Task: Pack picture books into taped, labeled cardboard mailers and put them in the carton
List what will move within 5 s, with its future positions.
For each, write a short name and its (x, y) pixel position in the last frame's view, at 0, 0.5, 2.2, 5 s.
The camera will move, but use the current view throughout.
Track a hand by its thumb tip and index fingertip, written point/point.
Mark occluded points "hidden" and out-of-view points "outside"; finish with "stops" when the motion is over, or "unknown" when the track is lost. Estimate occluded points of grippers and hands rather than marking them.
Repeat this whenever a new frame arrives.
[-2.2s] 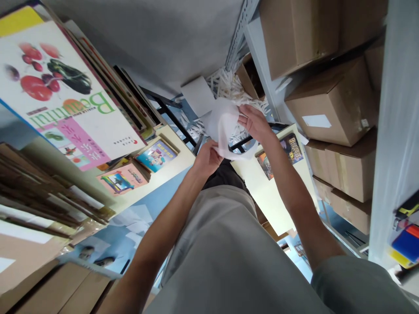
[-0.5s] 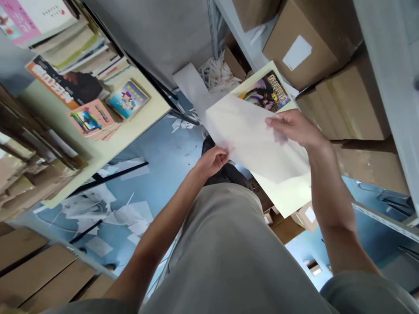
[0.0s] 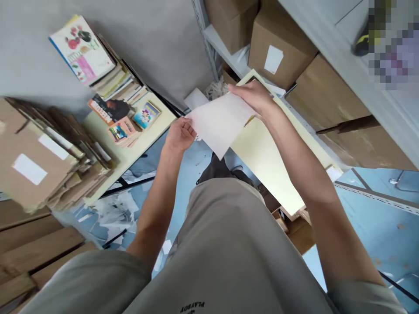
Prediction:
translucent white wrapping paper: (221, 120) (199, 79) (204, 55) (254, 20)
left hand: (193, 120)/(189, 115) (161, 80)/(170, 86) (173, 57)/(174, 74) (209, 55)/(220, 84)
right hand: (221, 74)/(230, 88) (181, 21)/(208, 48) outside/(223, 26) outside

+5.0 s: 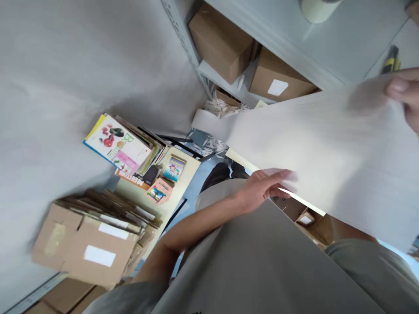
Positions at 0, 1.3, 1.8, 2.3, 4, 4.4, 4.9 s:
translucent white wrapping paper: (327, 148) (350, 186) (336, 184) (315, 175) (376, 190) (376, 190) (374, 212)
dark illustrated picture book: hidden (275, 131) (275, 131) (275, 131) (306, 164) (307, 176) (300, 175)
left hand: (289, 170)/(290, 176) (329, 193)/(321, 196) (290, 174)/(290, 160) (286, 175)/(289, 162) (307, 156)/(296, 157) (298, 168)/(291, 168) (299, 168)/(289, 166)
right hand: (363, 79)/(359, 101) (368, 185)/(360, 187) (327, 174)/(324, 178) (307, 176)/(309, 176) (312, 168)/(297, 168) (314, 181)/(306, 184) (311, 185)/(310, 186)

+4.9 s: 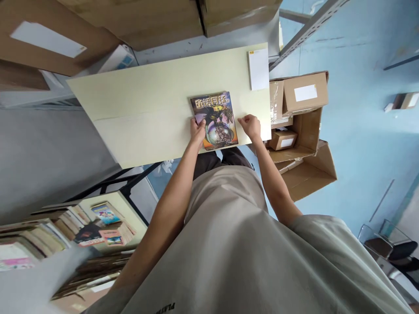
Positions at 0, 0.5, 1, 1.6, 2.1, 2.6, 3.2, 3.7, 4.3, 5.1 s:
translucent white wrapping paper: (244, 129) (235, 130) (212, 117) (211, 127) (198, 134) (122, 166) (113, 175) (128, 166) (146, 147) (132, 145)
dark illustrated picture book: (215, 120) (212, 120) (208, 116) (209, 117) (209, 118) (184, 126) (171, 128) (177, 133) (179, 126) (165, 131)
left hand: (207, 113)/(200, 119) (203, 114)/(196, 119) (221, 131)/(197, 120) (224, 126)/(199, 119) (218, 134)/(219, 126) (207, 148)/(194, 132) (198, 148)/(193, 133) (187, 142)/(197, 149) (203, 142)/(193, 132) (181, 154)/(172, 151)
right hand: (238, 119)/(241, 120) (239, 117)/(241, 120) (219, 118)/(220, 124) (225, 114)/(226, 113) (212, 102)/(223, 111) (166, 112)/(190, 110) (164, 120)/(169, 113) (171, 114)/(170, 103) (165, 107)/(158, 96) (160, 116)/(159, 104)

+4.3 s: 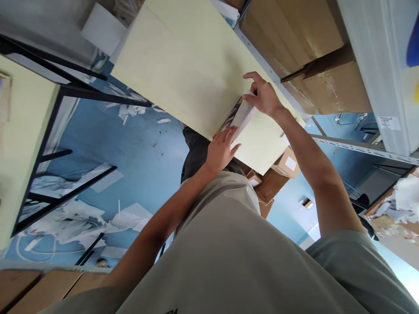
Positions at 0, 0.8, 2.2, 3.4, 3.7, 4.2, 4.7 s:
translucent white wrapping paper: (241, 117) (222, 109) (211, 109) (215, 107) stops
dark illustrated picture book: (237, 117) (222, 110) (210, 110) (215, 108) stops
yellow and black utility knife: hidden hidden outside (257, 10) (233, 110) (214, 111) (204, 97)
left hand: (238, 143)/(238, 129) (208, 132)/(204, 124) unknown
right hand: (239, 95)/(240, 83) (230, 96)/(232, 87) (216, 114)/(229, 103) (242, 6)/outside (231, 107)/(232, 99) (208, 110)/(213, 106) (196, 97)/(206, 90)

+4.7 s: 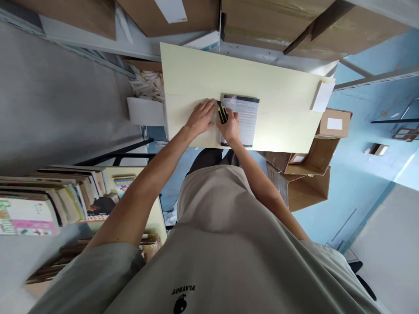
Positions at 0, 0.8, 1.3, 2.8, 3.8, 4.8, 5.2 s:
translucent white wrapping paper: (242, 121) (242, 121) (242, 121) (242, 121) (242, 121) (242, 121) (234, 125)
yellow and black utility knife: (222, 113) (219, 108) (219, 110) (219, 134) (226, 153) outside outside
left hand: (217, 125)/(219, 104) (223, 124)/(220, 101) (220, 123)/(220, 101) (223, 128)/(221, 102) (216, 126)/(217, 104) (220, 92)/(227, 80) (218, 128)/(220, 124)
right hand: (220, 120)/(224, 109) (218, 117)/(223, 106) (212, 117)/(222, 106) (222, 147)/(221, 131) (227, 162)/(227, 147) outside (248, 116)/(254, 110)

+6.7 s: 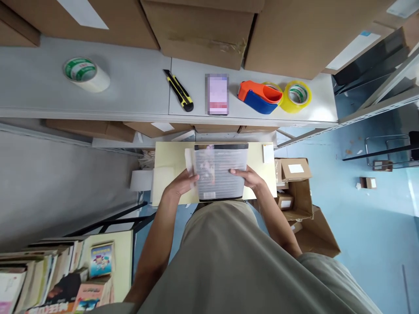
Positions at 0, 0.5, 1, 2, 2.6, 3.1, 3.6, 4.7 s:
translucent white wrapping paper: (219, 173) (230, 166) (221, 159) (228, 172) (222, 172) (217, 171) (218, 168) (171, 165)
dark illustrated picture book: (221, 173) (232, 166) (222, 159) (226, 173) (224, 172) (219, 171) (217, 170) (170, 166)
left hand: (199, 177)/(208, 167) (220, 166)/(219, 165) (238, 184)/(230, 159) (227, 178)/(218, 163) (209, 175)/(206, 167) (210, 176)/(207, 167) (235, 186)/(235, 171) unknown
right hand: (230, 172)/(223, 164) (240, 163)/(236, 160) (217, 172)/(218, 160) unknown

